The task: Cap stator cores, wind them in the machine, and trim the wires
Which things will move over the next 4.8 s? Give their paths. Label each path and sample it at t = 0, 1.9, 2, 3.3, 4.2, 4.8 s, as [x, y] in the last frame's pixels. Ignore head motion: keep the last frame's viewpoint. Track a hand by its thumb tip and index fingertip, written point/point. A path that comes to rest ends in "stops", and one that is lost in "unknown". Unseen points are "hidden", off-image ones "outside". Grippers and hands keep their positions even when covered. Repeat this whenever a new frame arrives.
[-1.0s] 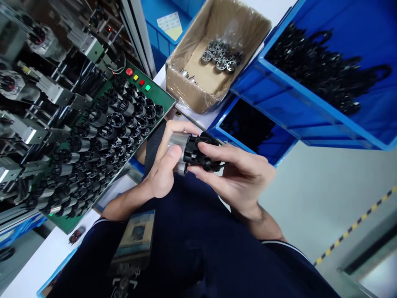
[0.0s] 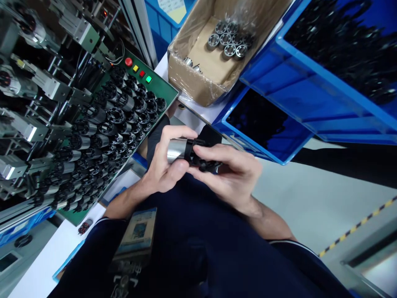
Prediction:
steel stator core: [178, 150] hidden [183, 163] [182, 134] [184, 134] [185, 157]
steel stator core: hidden hidden hidden [183, 158] [199, 150] [188, 173]
black plastic end caps with pins: [203, 158] [216, 145] [213, 142] [195, 158] [207, 145] hidden
right hand: [184, 170]/[192, 150] [201, 167]/[194, 164] [203, 169]/[196, 164] [189, 174]/[190, 157] [193, 166]/[206, 143] [214, 146]/[211, 141]

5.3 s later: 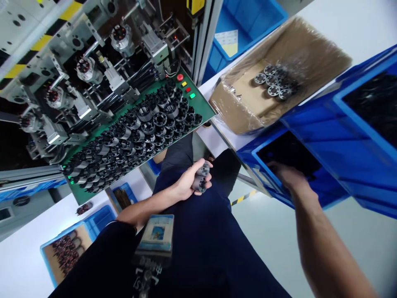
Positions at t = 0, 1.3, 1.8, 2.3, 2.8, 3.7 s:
steel stator core: [203, 171] [206, 166] [212, 167] [218, 169] [222, 172] [214, 154]
steel stator core: [199, 185] [209, 182] [216, 184] [228, 190] [231, 193] [229, 180]
black plastic end caps: hidden hidden [300, 174] [289, 194] [252, 180] [269, 184]
left hand: [208, 158]/[210, 167] [215, 152]/[218, 162] [223, 155]/[224, 165] [229, 153]/[240, 167] [234, 164]/[255, 161] [241, 155]/[237, 144]
right hand: [268, 171]/[267, 172] [280, 172]/[285, 172] [284, 168]/[293, 164] [265, 192]/[283, 187] [254, 174]/[248, 167] [279, 195]/[261, 182]

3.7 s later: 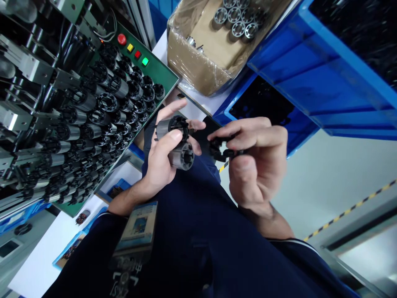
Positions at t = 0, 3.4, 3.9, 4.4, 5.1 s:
steel stator core: [171, 130] [216, 47] stops
steel stator core: hidden [208, 137] [179, 155] [171, 143] [175, 145]
steel stator core: hidden [197, 149] [180, 166] [171, 165] [174, 171]
black plastic end caps with pins: hidden hidden hidden [174, 166] [198, 169]
left hand: [181, 124]/[184, 110] [214, 127]/[206, 132] [181, 149]/[183, 148] [164, 140]/[189, 128] [168, 140]/[195, 127]

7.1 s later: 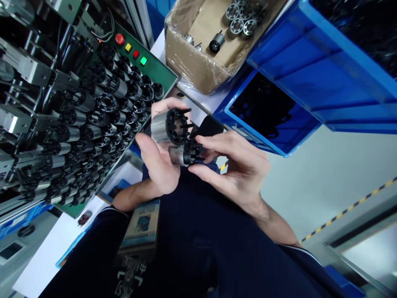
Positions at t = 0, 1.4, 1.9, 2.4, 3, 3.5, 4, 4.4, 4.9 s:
steel stator core: [166, 127] [177, 122] [178, 136] [178, 143] [191, 138] [194, 139] [197, 141] [200, 143] [201, 146]
steel stator core: [179, 154] [205, 139] [189, 148] [181, 152] [191, 155] [194, 159] [199, 165] [203, 171] [204, 173]
black plastic end caps with pins: [194, 153] [209, 130] hidden hidden hidden hidden hidden hidden hidden
black plastic end caps: hidden hidden hidden hidden [267, 115] [229, 129] [224, 125] [232, 126] [234, 126]
left hand: [135, 115]/[180, 113] [181, 112]/[170, 106] unknown
right hand: [186, 170]/[195, 141] [194, 157]/[208, 133] [212, 132]/[212, 132] [254, 127]/[260, 124] [269, 122]/[262, 121] [227, 144]/[213, 135] [221, 149]/[214, 136] [222, 151]/[213, 137] [230, 144]/[215, 139]

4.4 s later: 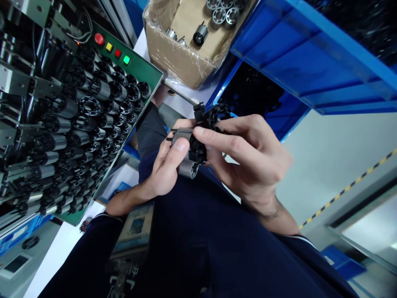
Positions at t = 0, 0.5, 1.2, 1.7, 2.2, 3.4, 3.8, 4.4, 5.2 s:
steel stator core: [183, 141] [186, 143] [190, 158] [181, 143] [189, 147] hidden [174, 113] [188, 28] [175, 25]
steel stator core: [188, 169] [190, 171] [189, 172] [188, 172] [186, 172] hidden [184, 142] hidden hidden
black plastic end caps: [209, 121] [213, 120] [224, 124] [217, 145] [219, 153] [205, 149] [194, 139] hidden hidden
left hand: [185, 135]/[202, 137] [184, 145]/[197, 143] [223, 180]/[220, 155] [193, 151]/[207, 120] [195, 146]/[212, 128] unknown
right hand: [204, 147]/[191, 134] [212, 139]/[194, 135] [216, 157]/[208, 136] [200, 168]/[202, 144] [202, 169]/[205, 146] [192, 173]/[195, 151] [222, 132]/[215, 116] [294, 70]/[286, 59] outside

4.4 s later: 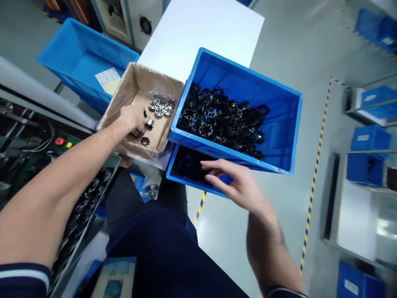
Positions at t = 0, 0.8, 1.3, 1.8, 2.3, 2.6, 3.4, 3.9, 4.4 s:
steel stator core: [138, 131] [127, 131] stops
steel stator core: hidden hidden [116, 145] [117, 285] outside [110, 296] [78, 283] [81, 292] outside
steel stator core: hidden hidden [123, 165] outside outside outside outside outside outside
black plastic end caps with pins: hidden hidden [223, 117] outside outside outside outside outside outside
left hand: [159, 120]/[149, 115] [155, 103]/[154, 100] [107, 143]/[124, 144] [89, 294]/[138, 246] outside/[127, 261] outside/[130, 253] [27, 291]/[92, 260] outside/[99, 264] outside/[106, 268]
right hand: [204, 175]/[198, 164] [213, 95]/[211, 85] [217, 120]/[228, 111] [134, 295]/outside outside outside outside outside outside

